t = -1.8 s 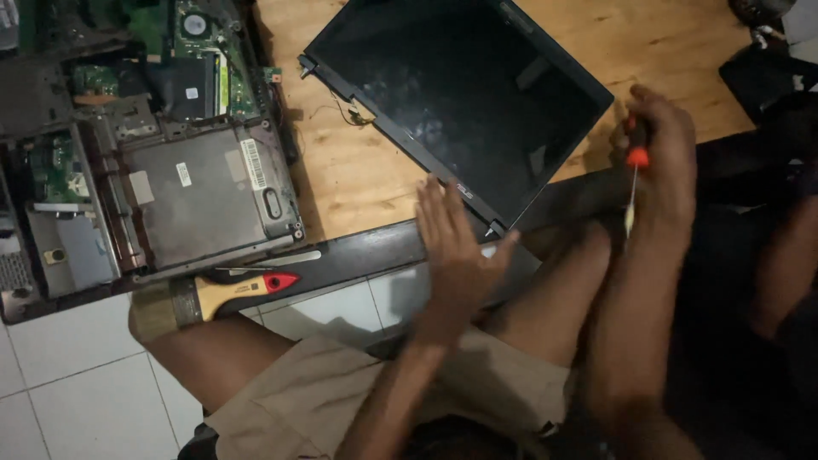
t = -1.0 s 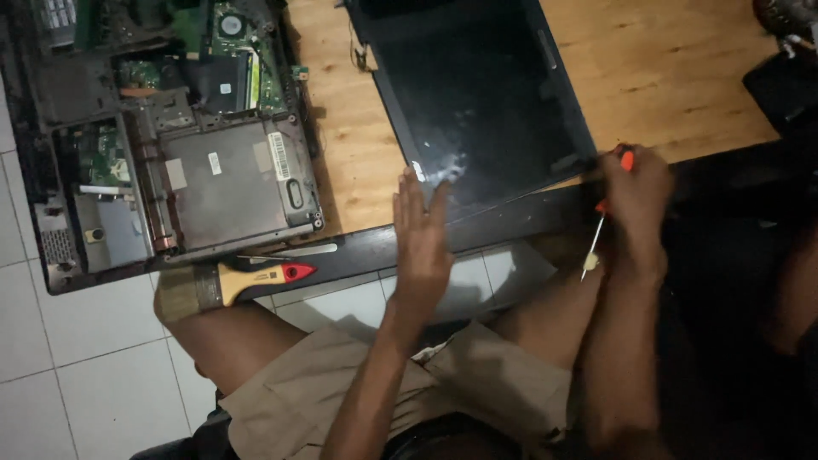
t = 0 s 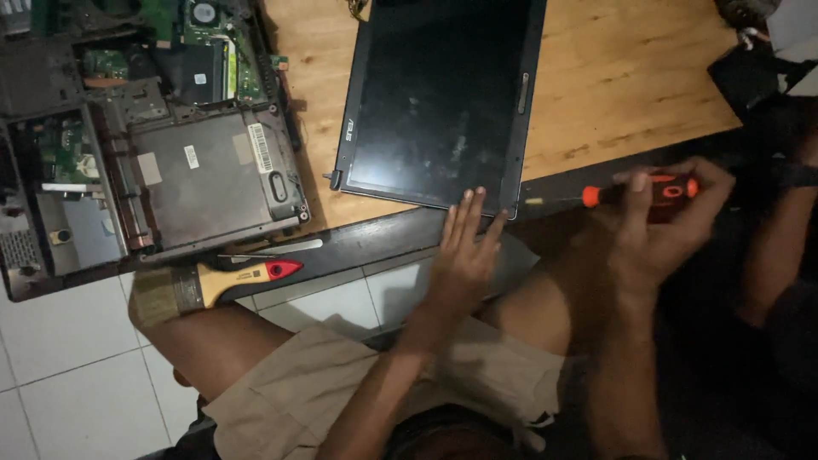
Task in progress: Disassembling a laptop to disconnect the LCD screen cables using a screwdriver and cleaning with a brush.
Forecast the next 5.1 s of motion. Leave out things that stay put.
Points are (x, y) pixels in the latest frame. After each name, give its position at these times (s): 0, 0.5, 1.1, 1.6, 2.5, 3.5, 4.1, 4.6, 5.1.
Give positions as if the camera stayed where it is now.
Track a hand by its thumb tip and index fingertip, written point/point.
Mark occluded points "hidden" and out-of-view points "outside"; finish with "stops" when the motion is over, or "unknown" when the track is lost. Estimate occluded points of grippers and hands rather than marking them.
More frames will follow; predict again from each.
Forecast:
orange and black screwdriver: (596, 195) (582, 200) (551, 202) (546, 197) (576, 196) (607, 137) (584, 120) (564, 109) (568, 107)
left hand: (486, 241)/(504, 211) (484, 250)/(506, 211) (488, 237)/(493, 205) (525, 200)/(531, 202) (496, 212)/(509, 181) (496, 212)/(496, 190) (485, 214)/(496, 199) (484, 212)/(497, 203) (526, 143)/(535, 123)
right hand: (649, 169)/(672, 175) (611, 184)/(641, 180) (568, 232)/(560, 184) (572, 220)/(576, 152) (613, 197)/(620, 178) (658, 138)/(668, 122) (618, 108)/(627, 94) (618, 111)/(572, 89) (589, 104)/(570, 89)

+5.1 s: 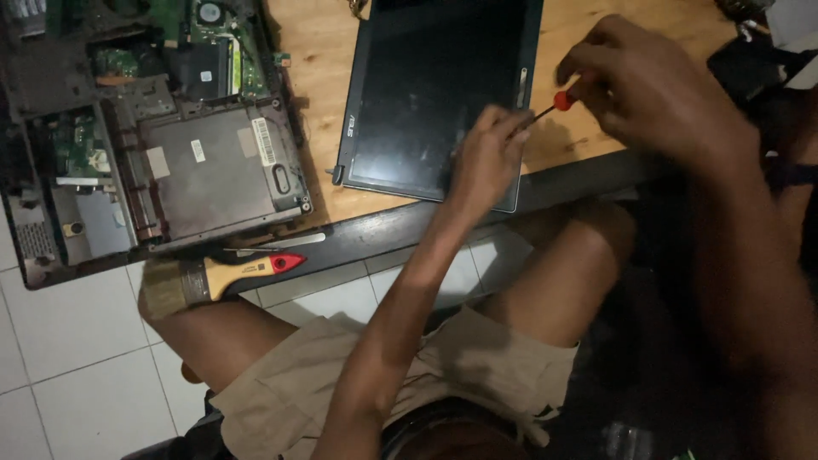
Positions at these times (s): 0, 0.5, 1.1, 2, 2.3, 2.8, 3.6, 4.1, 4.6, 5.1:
orange and black screwdriver: (562, 101) (551, 107) (553, 108) (552, 104) (553, 103) (562, 110) (580, 93) (577, 57) (561, 68) (575, 67)
left hand: (523, 137)/(532, 118) (544, 120)/(543, 114) (544, 119)/(549, 109) (544, 120)/(549, 112) (549, 118)/(551, 109) (550, 121)/(552, 122) (517, 138)/(520, 130) (505, 123)/(510, 98) (542, 140)/(555, 115) (564, 265)/(566, 249)
right hand: (583, 96)/(564, 82) (563, 98)/(575, 70) (619, 91)/(604, 108) (613, 96)/(590, 101) (585, 82)/(596, 44) (568, 93)/(584, 58) (546, 107)/(561, 84) (546, 82)/(555, 57) (542, 92)/(544, 80) (552, 92)/(555, 77)

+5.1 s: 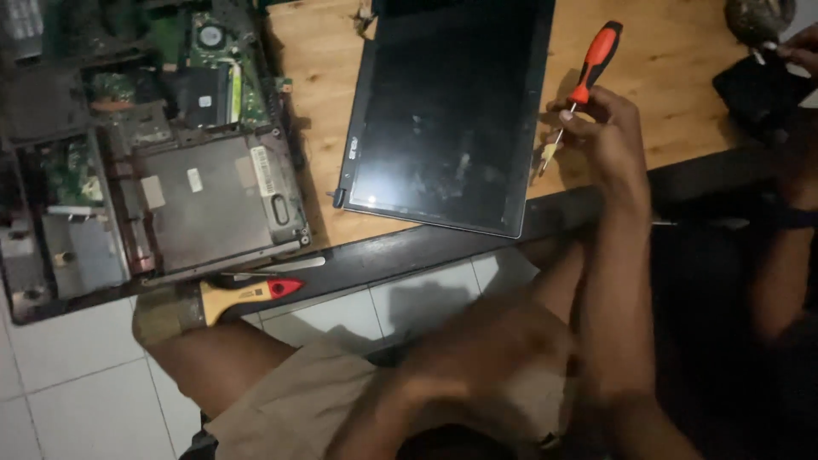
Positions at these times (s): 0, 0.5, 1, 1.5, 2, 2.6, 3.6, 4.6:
black ASUS laptop LCD screen: (447, 107) (447, 107) (446, 112) (440, 123) stops
orange and black screwdriver: (580, 95) (610, 84) (622, 69) (625, 33) (618, 38) (594, 57) (579, 75) (573, 78)
left hand: (569, 313)/(571, 291) (521, 238)/(547, 245) (510, 229)/(536, 244) (480, 254)/(504, 273) (475, 264)/(496, 285) (507, 291)/(501, 327) (552, 102)/(559, 86) (554, 92)/(564, 86)
right hand: (556, 119)/(560, 104) (580, 102)/(586, 91) (592, 73)/(602, 60) (601, 39)/(613, 24) (589, 46)/(598, 38) (569, 67)/(584, 55) (556, 75)/(572, 72) (616, 73)/(579, 59)

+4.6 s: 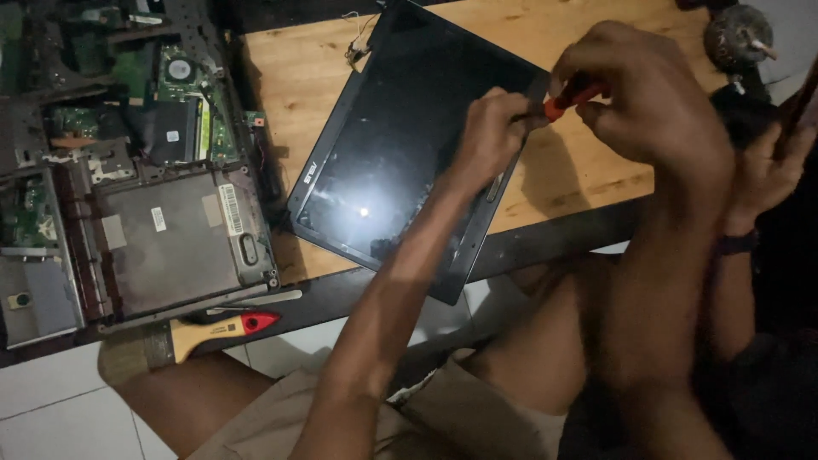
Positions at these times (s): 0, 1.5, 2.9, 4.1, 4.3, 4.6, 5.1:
left hand: (537, 120)/(548, 114) (539, 123)/(540, 117) (547, 118)/(536, 116) (546, 129)/(543, 104) (537, 131)/(544, 112) (554, 124)/(539, 121) (478, 223)/(484, 215)
right hand: (596, 108)/(559, 93) (543, 63)/(582, 42) (553, 102)/(560, 76) (551, 116)/(556, 81) (551, 121)/(549, 89) (553, 108)/(569, 71) (554, 100)/(571, 75)

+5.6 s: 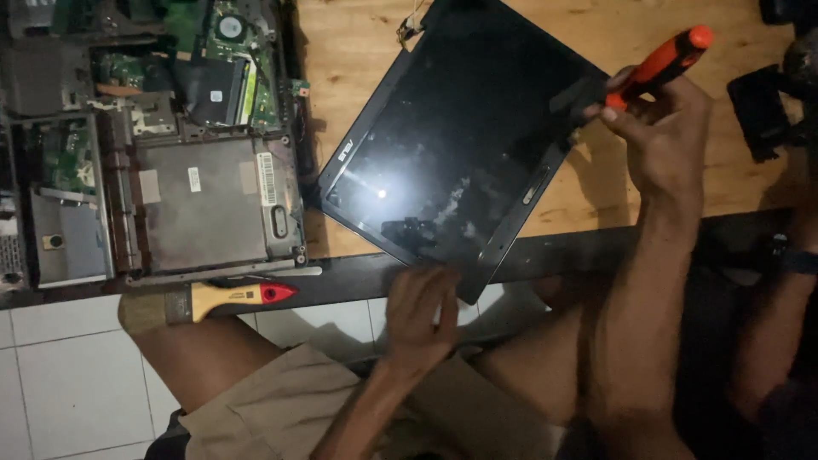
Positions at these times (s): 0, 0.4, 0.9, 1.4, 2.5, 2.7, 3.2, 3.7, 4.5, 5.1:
orange and black screwdriver: (617, 100) (616, 105) (623, 99) (625, 104) (609, 105) (605, 105) (616, 103) (613, 103) (661, 85) (625, 95)
left hand: (446, 288)/(457, 274) (406, 293)/(413, 287) (405, 288)/(413, 281) (406, 287)/(414, 280) (595, 123)/(592, 122) (600, 121)/(609, 109) (603, 119)/(599, 114) (597, 124)/(603, 116) (566, 145)/(570, 137) (540, 149)/(556, 150)
right hand: (595, 108)/(610, 84) (621, 115)/(622, 84) (623, 105)/(627, 78) (621, 116)/(623, 94) (594, 116)/(618, 76) (605, 111)/(623, 68) (610, 109)/(621, 69) (594, 106)/(610, 76) (628, 83)/(650, 71) (598, 109)/(606, 88)

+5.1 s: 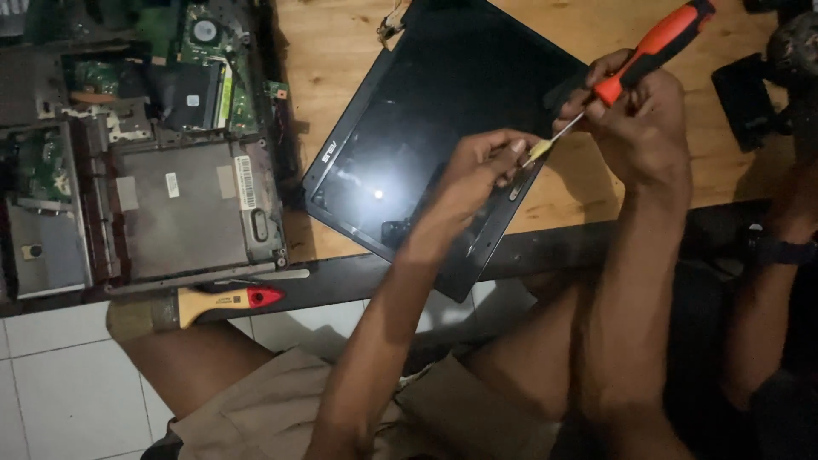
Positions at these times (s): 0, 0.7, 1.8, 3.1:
orange and black screwdriver: (607, 91) (580, 112) (576, 101) (677, 85)
left hand: (526, 147)/(543, 147) (534, 169)/(527, 184) (518, 166)/(505, 191) (300, 231)/(283, 219)
right hand: (581, 105)/(588, 83) (586, 120)/(570, 107) (561, 103)/(570, 98) (689, 50)/(741, 42)

